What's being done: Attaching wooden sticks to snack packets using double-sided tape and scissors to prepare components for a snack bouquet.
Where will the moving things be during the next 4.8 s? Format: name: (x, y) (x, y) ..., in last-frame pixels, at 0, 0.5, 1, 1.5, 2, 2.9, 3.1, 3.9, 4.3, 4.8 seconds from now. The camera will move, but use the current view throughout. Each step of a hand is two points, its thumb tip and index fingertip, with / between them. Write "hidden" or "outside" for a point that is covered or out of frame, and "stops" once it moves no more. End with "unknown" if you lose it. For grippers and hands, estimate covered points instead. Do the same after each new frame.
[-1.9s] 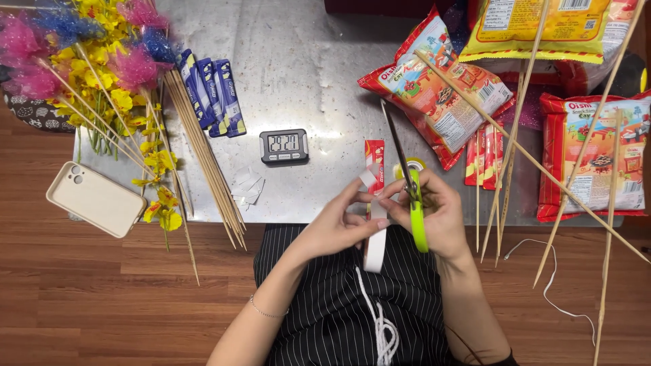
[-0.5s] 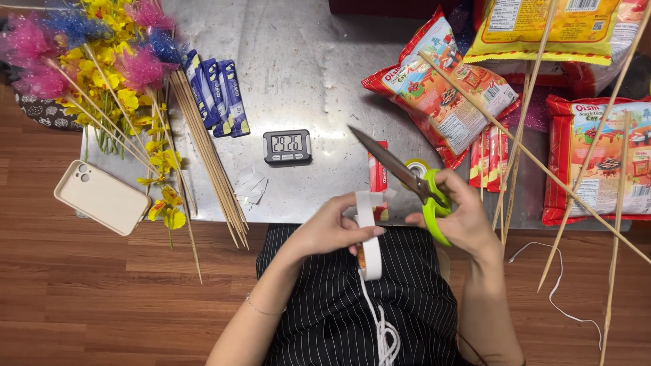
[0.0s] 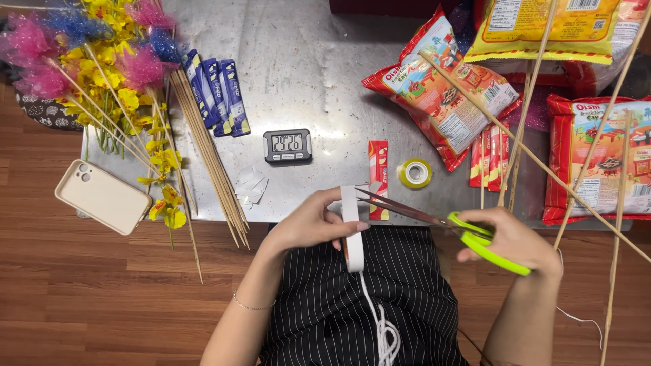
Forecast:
green-handled scissors: (448, 225) (454, 233) (453, 233) (452, 233) (451, 232) (446, 229) (449, 208) (425, 165) (436, 159) (439, 161)
white double-sided tape roll: (352, 232) (347, 235) (352, 240) (355, 242) (354, 243) (342, 237) (318, 212) (324, 200) stops
small white tape piece: hidden hidden hidden (390, 205) (391, 205) hidden hidden hidden (401, 176) (408, 188)
small white tape piece: hidden hidden (373, 204) (377, 206) (378, 206) hidden hidden hidden (392, 177) (399, 187)
small white tape piece: hidden hidden hidden hidden (365, 205) hidden hidden hidden (383, 179) (387, 183)
left hand: (364, 230)/(372, 205) (360, 237)/(372, 211) (367, 241)/(378, 222) (370, 244)/(382, 219) (369, 245)/(381, 222) (356, 245)/(376, 179) (339, 215)/(336, 145) (393, 209)/(388, 170) (390, 180)/(412, 186) (394, 180)/(405, 192)
right hand: (457, 263)/(447, 225) (463, 265)/(462, 249) (464, 259)/(458, 248) (461, 264)/(456, 248) (462, 259)/(454, 246) (469, 281)/(452, 231) (454, 232)/(451, 214) (429, 191)/(449, 179) (438, 186)/(458, 174) (415, 190)/(417, 178)

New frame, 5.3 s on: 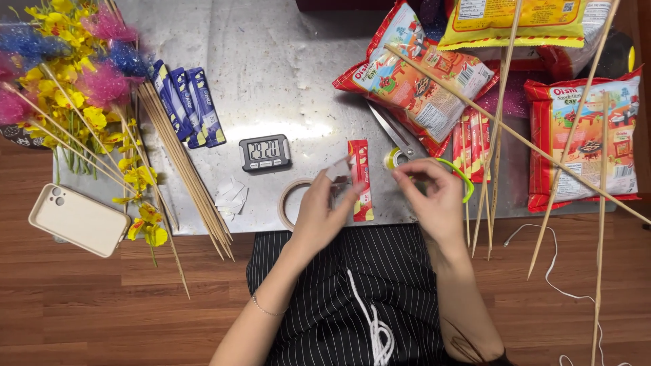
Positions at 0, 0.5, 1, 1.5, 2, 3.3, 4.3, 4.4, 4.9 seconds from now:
small white tape piece: (370, 174) (360, 162) (355, 161) (355, 161) (353, 163) (355, 162) hidden hidden (353, 161)
small white tape piece: (343, 166) hidden hidden hidden hidden hidden (349, 175) (352, 177) (367, 175)
small white tape piece: (333, 173) hidden hidden hidden hidden hidden (335, 186) (339, 187) (326, 177)
left hand: (363, 188)/(352, 161) (362, 215)/(368, 179) (363, 217)/(367, 185) (363, 217)/(368, 186) (363, 217)/(368, 187) (363, 219)/(351, 166) (326, 188)/(353, 159) (330, 189)/(356, 160) (348, 188)/(338, 147)
right hand: (391, 175)/(394, 170) (366, 160)/(368, 155) (363, 162)/(361, 155) (362, 161)/(358, 156) (359, 160)/(357, 156) (361, 158)/(365, 153) (363, 178)/(362, 171) (362, 178)/(362, 171) (373, 178)/(376, 175)

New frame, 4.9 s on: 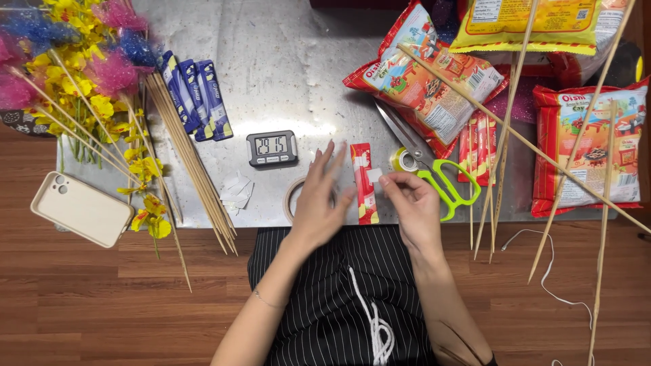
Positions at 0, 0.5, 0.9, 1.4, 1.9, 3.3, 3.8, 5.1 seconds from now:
small white tape piece: (374, 175) (366, 177) (369, 185) (369, 183) (363, 174) (362, 173) (361, 177) (361, 181)
small white tape piece: (334, 175) (323, 167) (331, 169) hidden hidden hidden hidden hidden
left hand: (356, 187)/(347, 145) (361, 186)/(339, 143) (364, 196)/(338, 145) (370, 208)/(338, 138) (371, 210)/(345, 141) (369, 211)/(348, 142) (368, 209)/(348, 142) (382, 228)/(356, 144)
right hand: (380, 178)/(382, 175) (370, 181)/(374, 177) (373, 185)/(379, 176) (376, 179)/(376, 177) (370, 180)/(368, 181) (358, 180)/(376, 174) (361, 173)/(377, 175) (374, 189)/(373, 175)

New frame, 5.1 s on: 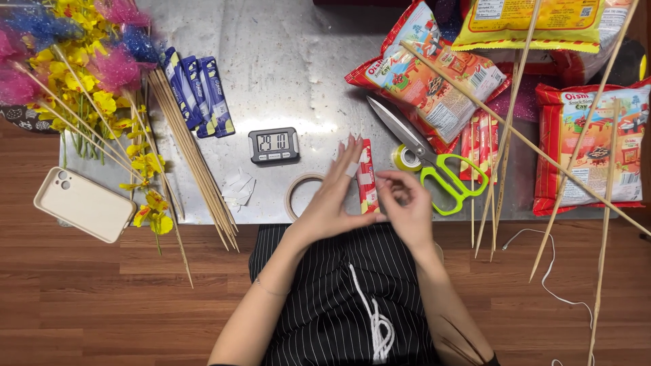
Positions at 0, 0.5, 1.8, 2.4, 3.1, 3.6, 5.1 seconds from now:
left hand: (386, 225)/(361, 140) (375, 253)/(384, 184) (371, 216)/(364, 158) unknown
right hand: (378, 186)/(377, 172) (370, 192)/(370, 180) (376, 197)/(374, 196) (375, 198)/(377, 197) (366, 198)/(381, 189) (364, 194)/(382, 187) (370, 197)/(369, 187)

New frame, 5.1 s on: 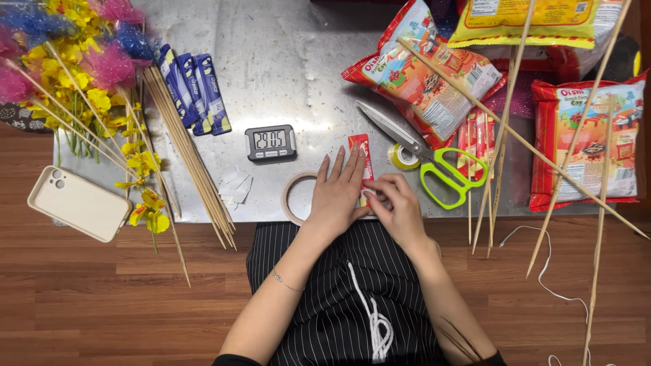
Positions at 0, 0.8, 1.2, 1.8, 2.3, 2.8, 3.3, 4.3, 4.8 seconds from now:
left hand: (366, 212)/(363, 155) (366, 211)/(362, 155) (365, 211)/(363, 155) (364, 211)/(362, 154) (367, 210)/(362, 154) (369, 213)/(364, 155) (368, 212)/(363, 156) (352, 184)/(358, 177) (350, 176)/(352, 173)
right hand: (368, 194)/(366, 183) (367, 199)/(369, 190) (367, 202)/(368, 190) (365, 200)/(365, 189) (364, 198)/(365, 189) (378, 206)/(378, 202) (368, 198)/(364, 195) (369, 182)/(370, 171) (365, 183)/(365, 171)

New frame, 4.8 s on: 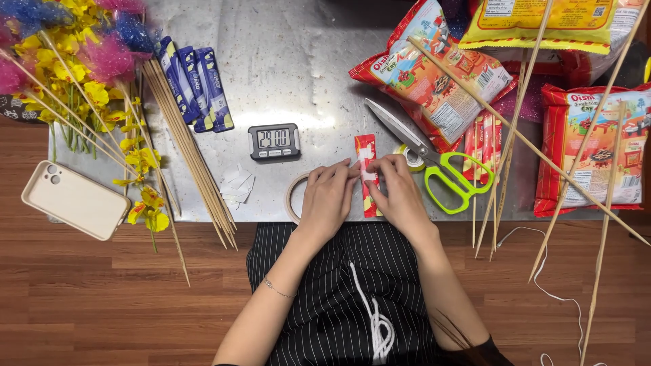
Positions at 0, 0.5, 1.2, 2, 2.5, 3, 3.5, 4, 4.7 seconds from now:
red snack sachet: (369, 176) (369, 176) (368, 177) (368, 178) (365, 178) (366, 179) (366, 179) (366, 182) (369, 194)
small white tape piece: (366, 153) (366, 153) (366, 153) (366, 153) (366, 153) (366, 153) (366, 153) (367, 160) (366, 168)
left hand: (355, 178)/(357, 175) (355, 180)/(356, 177) (355, 182)/(356, 180) (355, 183)/(356, 180) (357, 185)/(359, 181) (361, 177)/(367, 169) (345, 170)/(361, 176) (358, 170)/(356, 145) (352, 179)/(357, 156)
right hand: (370, 185)/(370, 172) (369, 186)/(368, 176) (366, 182)/(365, 172) (372, 174)/(371, 175) (377, 179)/(377, 177) (380, 178)/(383, 174) (379, 168)/(373, 163) (365, 164)/(367, 156) (362, 173)/(362, 163)

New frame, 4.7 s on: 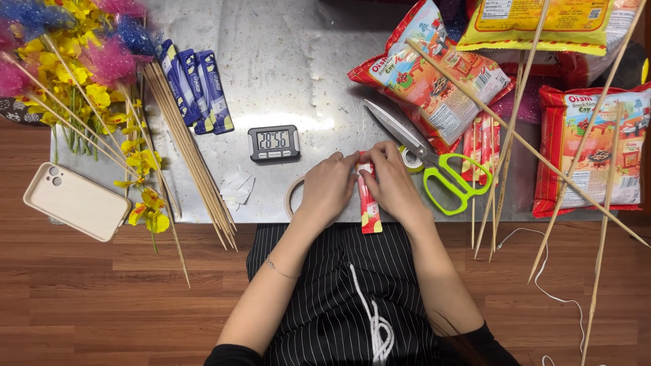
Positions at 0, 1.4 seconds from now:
red snack sachet: (368, 193) (339, 193)
small white tape piece: (365, 168) (248, 185)
left hand: (352, 178)/(356, 156) (204, 176)/(229, 162)
right hand: (362, 173)/(362, 163) (252, 180)/(245, 176)

